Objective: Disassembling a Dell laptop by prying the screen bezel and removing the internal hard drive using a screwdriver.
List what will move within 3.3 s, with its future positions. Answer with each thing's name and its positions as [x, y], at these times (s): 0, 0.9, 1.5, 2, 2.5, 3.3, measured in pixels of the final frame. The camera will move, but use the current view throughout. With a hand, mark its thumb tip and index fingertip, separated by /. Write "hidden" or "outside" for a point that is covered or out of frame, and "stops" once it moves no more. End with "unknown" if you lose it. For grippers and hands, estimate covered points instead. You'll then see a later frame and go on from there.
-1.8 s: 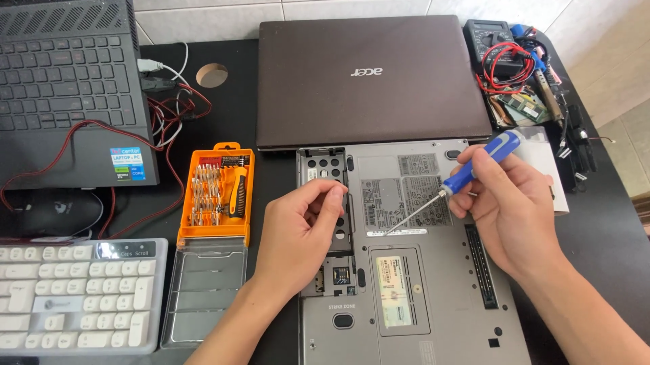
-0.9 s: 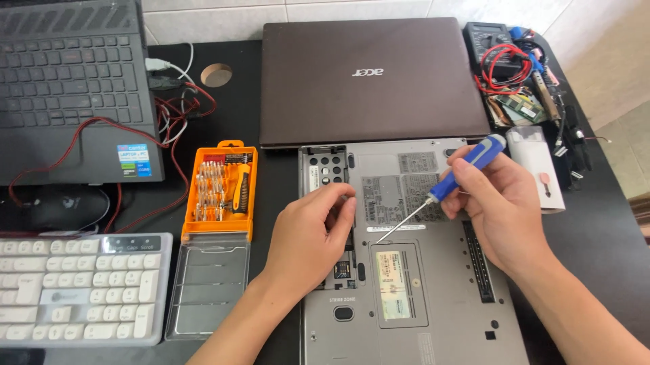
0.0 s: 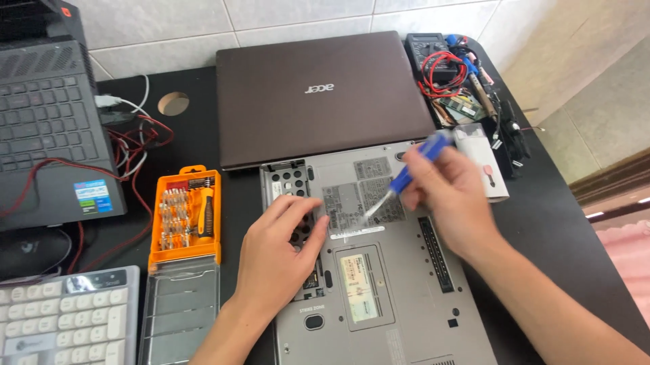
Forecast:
blue and gray screwdriver: [402, 182] [491, 122] [471, 134] [419, 189] [365, 229] [365, 228]
left hand: [326, 221]/[324, 206] [325, 218]/[325, 199] [302, 209]/[308, 197] [281, 248]/[285, 237] [288, 281]/[294, 266] [287, 289]/[287, 271]
right hand: [412, 156]/[409, 162] [504, 102]/[503, 116] [484, 113]/[481, 127] [406, 148]/[398, 168] [340, 192]/[336, 213] [341, 192]/[337, 212]

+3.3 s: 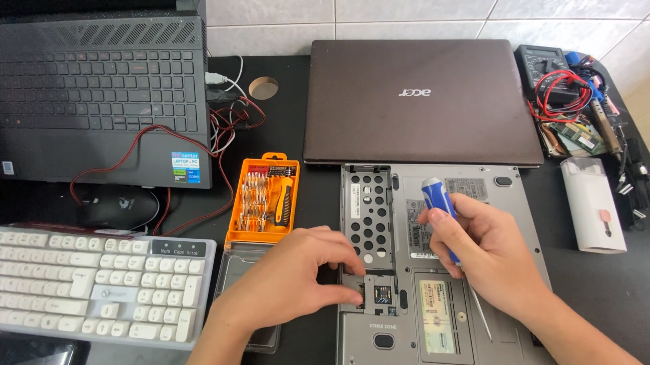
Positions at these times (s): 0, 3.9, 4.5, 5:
blue and gray screwdriver: [454, 255] outside outside [631, 314]
gray Dell laptop: [445, 282] [463, 317] [464, 313] [445, 311]
left hand: [362, 302]/[361, 282] [342, 284]/[326, 243] [323, 344]/[306, 296] unknown
right hand: [434, 212]/[422, 231] outside [604, 291]/[612, 284] [569, 291]/[579, 279]

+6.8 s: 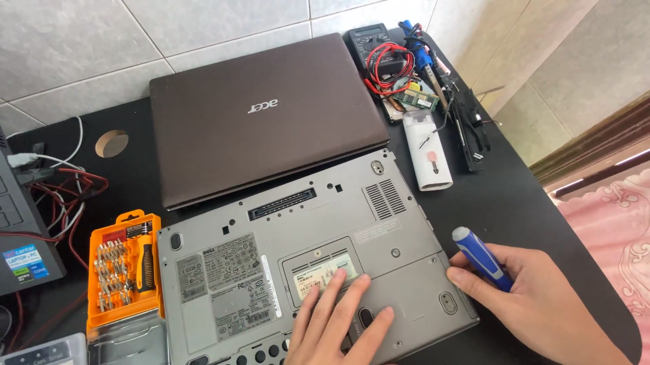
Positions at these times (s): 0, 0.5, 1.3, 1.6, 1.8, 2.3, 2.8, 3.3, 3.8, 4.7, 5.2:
blue and gray screwdriver: [490, 266] [485, 268] [478, 259] [473, 256] [474, 254] [482, 259] [524, 246] [517, 251] [509, 256] [489, 225] [374, 226]
laptop hard drive: hidden hidden hidden hidden hidden hidden [476, 271] [470, 271] [468, 271] [406, 267] [282, 274]
left hand: outside/[395, 307] [349, 347]/[356, 311] [373, 364]/[350, 336] [347, 350]/[350, 329] [363, 361]/[350, 333] [355, 356]/[352, 333] outside/[352, 329] [358, 358]/[351, 327] [359, 360]/[350, 332] outside/[344, 290] [275, 279]/[284, 261]
right hand: [451, 271]/[454, 283] [452, 269]/[455, 282] [453, 265]/[466, 282] [453, 266]/[457, 281] [453, 264]/[457, 281] [447, 273]/[475, 290] [479, 255]/[509, 267] [484, 257]/[490, 265] [478, 266]/[492, 276] [445, 248]/[453, 259] [339, 243]/[333, 232]

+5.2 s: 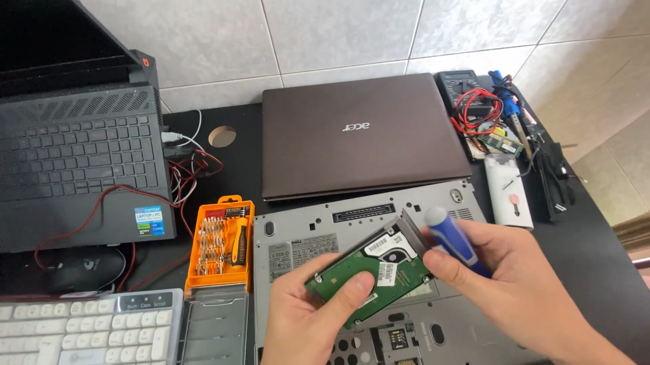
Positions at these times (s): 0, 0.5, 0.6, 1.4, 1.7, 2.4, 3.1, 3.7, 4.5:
blue and gray screwdriver: [462, 249] [490, 307] [493, 311] [501, 331] [502, 300] [514, 276] [510, 270] [511, 296] [504, 243]
laptop hard drive: [371, 274] [389, 286] [391, 288] [401, 296] [393, 293] [392, 305] [392, 288] [402, 303] [405, 294]
left hand: [372, 275]/[373, 263] [355, 344]/[384, 288] [370, 343]/[387, 292] [380, 322]/[391, 305] [381, 345]/[394, 295] [382, 340]/[392, 322] [389, 310]/[303, 226] [365, 304]/[375, 295] [385, 317]/[401, 306]
right hand: [427, 257]/[417, 247] [456, 266]/[443, 262] [457, 267]/[446, 264] [443, 282]/[448, 269] [451, 273]/[434, 261] [456, 291]/[410, 271] [442, 290]/[426, 284] [445, 288]/[422, 270] [446, 258]/[416, 233]

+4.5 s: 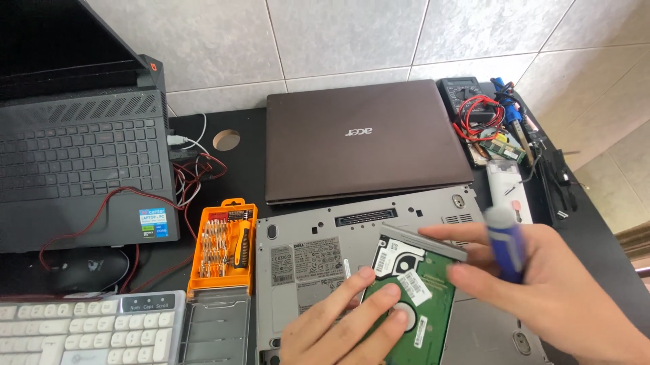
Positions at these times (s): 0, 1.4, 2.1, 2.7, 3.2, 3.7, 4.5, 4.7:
blue and gray screwdriver: [507, 248] [370, 116] [510, 151] [501, 230] stops
laptop hard drive: [408, 299] [357, 154] stops
left hand: [388, 322]/[404, 311] [387, 294]/[375, 261] [392, 319]/[372, 258] [370, 317]/[368, 275] [370, 313]/[368, 283] [373, 314]/[368, 282] [323, 302]/[364, 299] [325, 302]/[363, 304]
right hand: [448, 263]/[419, 238] [368, 127]/[368, 130] [472, 143]/[452, 139] [497, 196]/[470, 231] [488, 202]/[469, 229] [495, 200]/[477, 222] stops

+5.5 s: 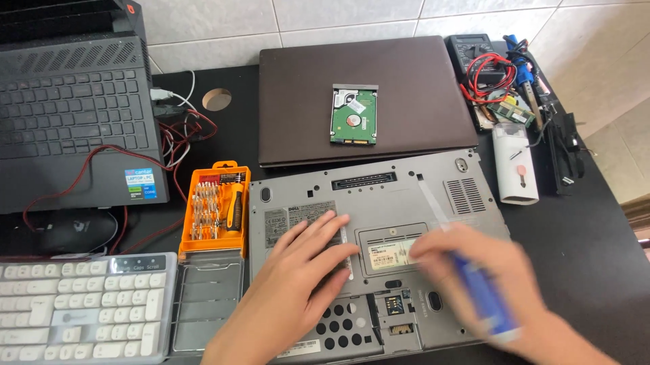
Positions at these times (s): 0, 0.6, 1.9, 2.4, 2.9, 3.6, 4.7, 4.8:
blue and gray screwdriver: [467, 272] [433, 273] [434, 270] [437, 270] [436, 270] [454, 258] stops
left hand: [347, 274]/[360, 255] [345, 303]/[348, 262] [335, 326]/[335, 292] [316, 329]/[310, 292] [309, 310]/[304, 261] [263, 319]/[273, 258] [271, 303]/[271, 279] [272, 303]/[270, 275]
right hand: [430, 254]/[414, 253] [401, 283]/[395, 272] [403, 284]/[393, 265] [402, 283]/[394, 265] [405, 284]/[394, 265] [415, 262]/[409, 252] stops

